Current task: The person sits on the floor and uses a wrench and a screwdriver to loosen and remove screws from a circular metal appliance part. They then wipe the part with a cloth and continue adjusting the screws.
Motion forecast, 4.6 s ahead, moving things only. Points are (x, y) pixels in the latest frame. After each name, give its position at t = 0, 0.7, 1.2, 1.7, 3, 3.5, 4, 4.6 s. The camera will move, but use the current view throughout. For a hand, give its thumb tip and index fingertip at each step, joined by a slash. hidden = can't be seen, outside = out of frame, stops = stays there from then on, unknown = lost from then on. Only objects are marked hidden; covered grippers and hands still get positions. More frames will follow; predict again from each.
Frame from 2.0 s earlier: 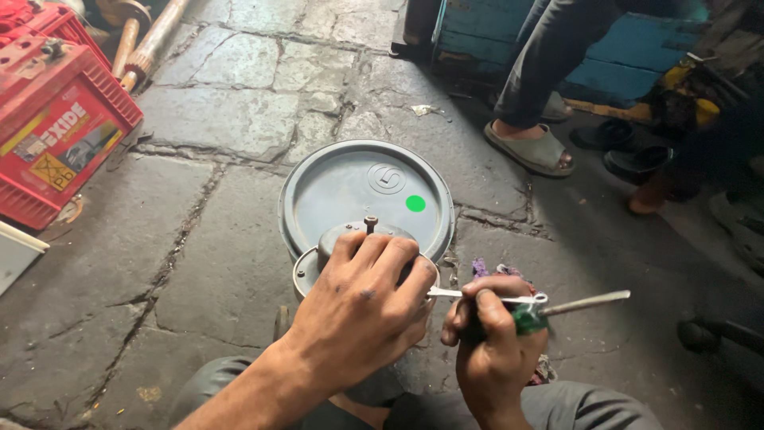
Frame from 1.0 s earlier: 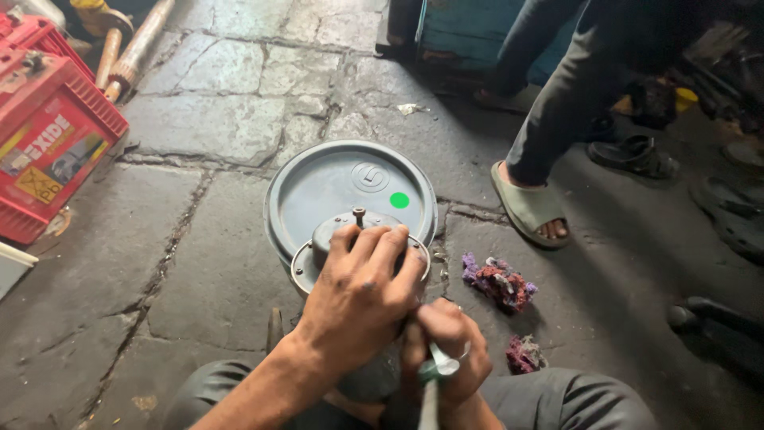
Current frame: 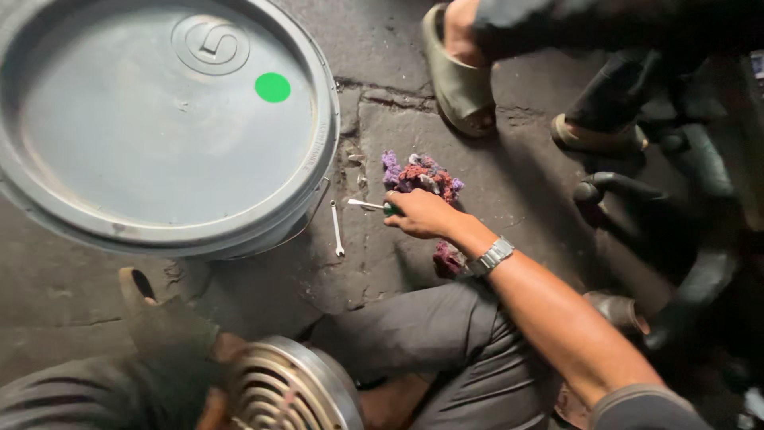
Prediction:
round metal horn with grille: (292, 392) (348, 330) (350, 335) (345, 394) (347, 330) (347, 335) (346, 331) (347, 352)
green-handled screwdriver: (384, 208) (331, 222) stops
small maroon and grey rag: (449, 258) (414, 204) (322, 370) (354, 249) (335, 251) (356, 330) (350, 383) (409, 310)
left hand: (236, 330)/(255, 306) (291, 311)/(315, 300) (300, 299)/(318, 301) (344, 382)/(347, 354) (299, 287)/(317, 290) (302, 291)/(317, 290) (301, 288)/(314, 287) (353, 341)/(351, 307)
right hand: (383, 224)/(388, 210) (446, 221)/(423, 204) (361, 418)/(320, 403) (381, 262)/(379, 248) (374, 271)/(368, 262) (398, 353)/(377, 326) (381, 399)/(364, 382) (447, 300)/(436, 274)

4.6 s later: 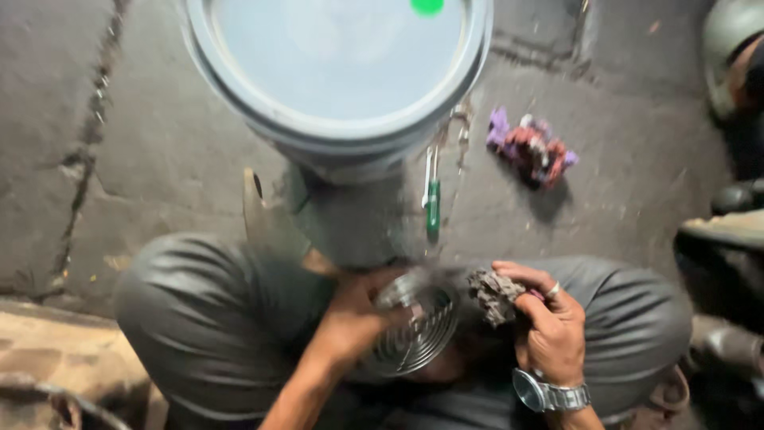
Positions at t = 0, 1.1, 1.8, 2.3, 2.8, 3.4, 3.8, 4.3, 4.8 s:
round metal horn with grille: (412, 322) outside (372, 28) (379, 4) outside outside (363, 12) (368, 30) (374, 10)
small maroon and grey rag: (498, 294) (563, 51) (558, 2) outside (410, 133) (427, 119) (453, 105) (419, 114) (433, 93)
left hand: (423, 313)/(421, 281) (424, 142)/outside (404, 136)/outside (394, 119)/outside (375, 111)/outside (408, 105)/outside (350, 105)/outside (420, 65)/outside (447, 31)/outside
right hand: (518, 296)/(513, 267) (573, 45)/outside outside (514, 29)/outside (426, 153)/(410, 97) (457, 114)/(439, 77) (477, 102)/(480, 59) (456, 114)/(433, 75) (488, 114)/(474, 68)

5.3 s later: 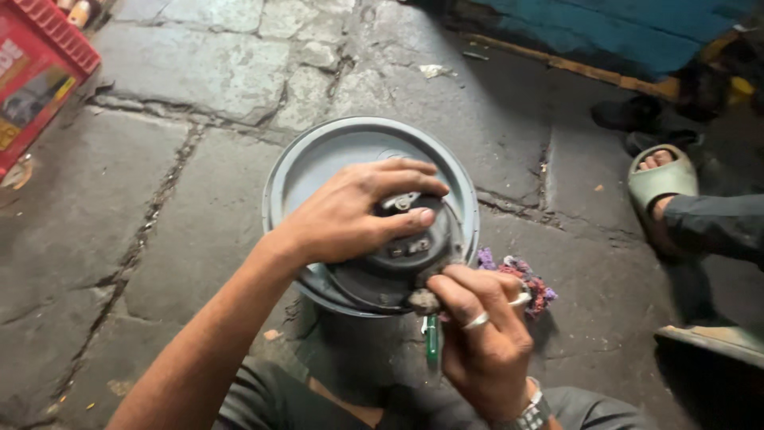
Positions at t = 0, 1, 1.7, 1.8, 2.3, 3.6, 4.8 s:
small maroon and grey rag: (432, 295) (523, 232) (418, 213) (449, 230) (534, 211) hidden (467, 235)
left hand: (431, 220)/(440, 186) (420, 223)/(422, 190) (414, 285)/(411, 122) (415, 283)/(405, 123) (414, 293)/(434, 141) (178, 298)/(8, 225) (401, 284)/(381, 143)
right hand: (449, 302)/(435, 277) (533, 242)/(536, 212) (434, 221)/(420, 195) (460, 256)/(442, 232) (546, 196)/(541, 178) (67, 415)/(31, 384) (474, 237)/(467, 222)

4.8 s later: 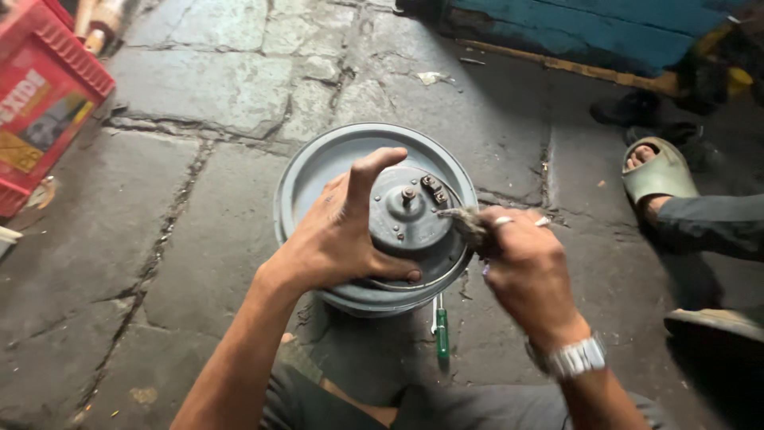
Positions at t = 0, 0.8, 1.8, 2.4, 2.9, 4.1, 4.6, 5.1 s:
green-handled screwdriver: (442, 325) (442, 325) (602, 302) (495, 327) (495, 326) (501, 300) (506, 278) (509, 262)
small maroon and grey rag: (474, 229) (399, 379) (374, 350) stops
left hand: (413, 276)/(394, 146) (425, 274)/(400, 149) (431, 272)/(422, 159) (429, 271)/(406, 154) stops
right hand: (481, 234)/(474, 220) (438, 382)/(429, 351) (607, 335)/(584, 292) (501, 318)/(497, 296) (502, 311)/(488, 298) (494, 262)/(495, 286) (479, 233)/(483, 253) (495, 223)/(493, 230)

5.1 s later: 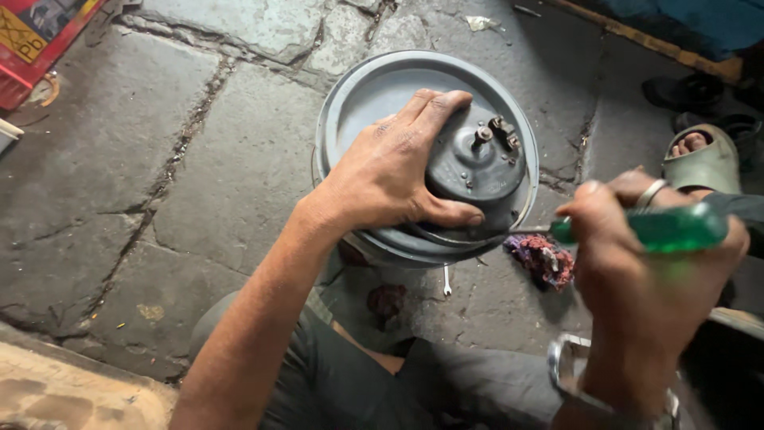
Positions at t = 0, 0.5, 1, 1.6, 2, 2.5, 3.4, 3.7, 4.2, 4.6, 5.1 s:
round metal horn with grille: (473, 165) (470, 168) (466, 168) (466, 176) (464, 174) (462, 174) (458, 176) (464, 173) (467, 173) (467, 173) (477, 167)
green-handled screwdriver: (597, 231) (582, 221) (591, 193) (608, 216) (607, 221) (571, 227) (564, 220) (595, 206) (661, 248) (485, 270) (478, 280)
left hand: (478, 224)/(464, 91) (477, 225)/(467, 96) (475, 225)/(462, 95) (475, 228)/(472, 103) (470, 227)/(467, 103) (470, 226)/(470, 100) (467, 227)/(478, 106) (471, 226)/(475, 104) (484, 231)/(474, 98) (480, 231)/(488, 115) (487, 229)/(493, 109)
right hand: (587, 183)/(577, 191) (576, 174)/(566, 181) (572, 166)/(551, 178) (593, 201)/(572, 200) (586, 203)/(564, 204) (569, 211)/(547, 212) (554, 198)/(533, 209) (574, 188)/(548, 195) (679, 223)/(634, 230) (464, 278)/(486, 285) (410, 328)/(397, 316)

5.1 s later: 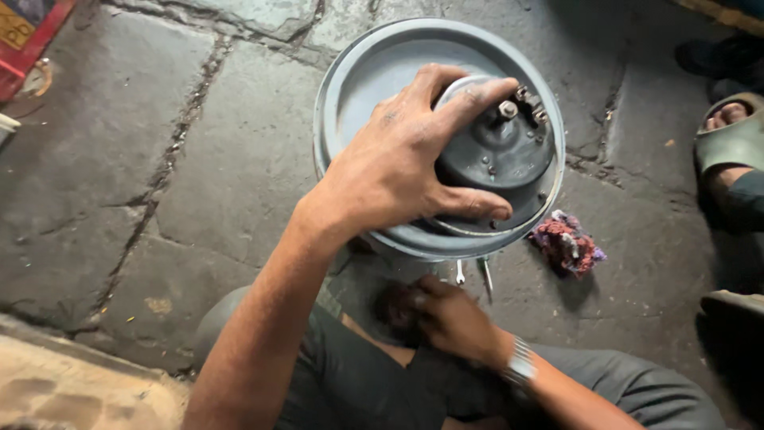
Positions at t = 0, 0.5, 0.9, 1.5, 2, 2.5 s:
round metal horn with grille: (492, 148) (481, 151) (467, 147) (469, 153) stops
small maroon and grey rag: (400, 308) (522, 222) (596, 182) (561, 325) stops
purple and red rag: (566, 244) (566, 244) (566, 244) (554, 230) (582, 237) (552, 372)
left hand: (504, 220)/(512, 80) (486, 208)/(521, 87) (478, 208)/(508, 89) (483, 211)/(511, 79) (517, 235)/(530, 58) (580, 390)/(590, 373)
right hand: (421, 320)/(406, 308) (549, 233)/(512, 209) (597, 204)/(591, 198) (571, 283)/(547, 255) (601, 245)/(586, 225) (594, 369)/(547, 352)

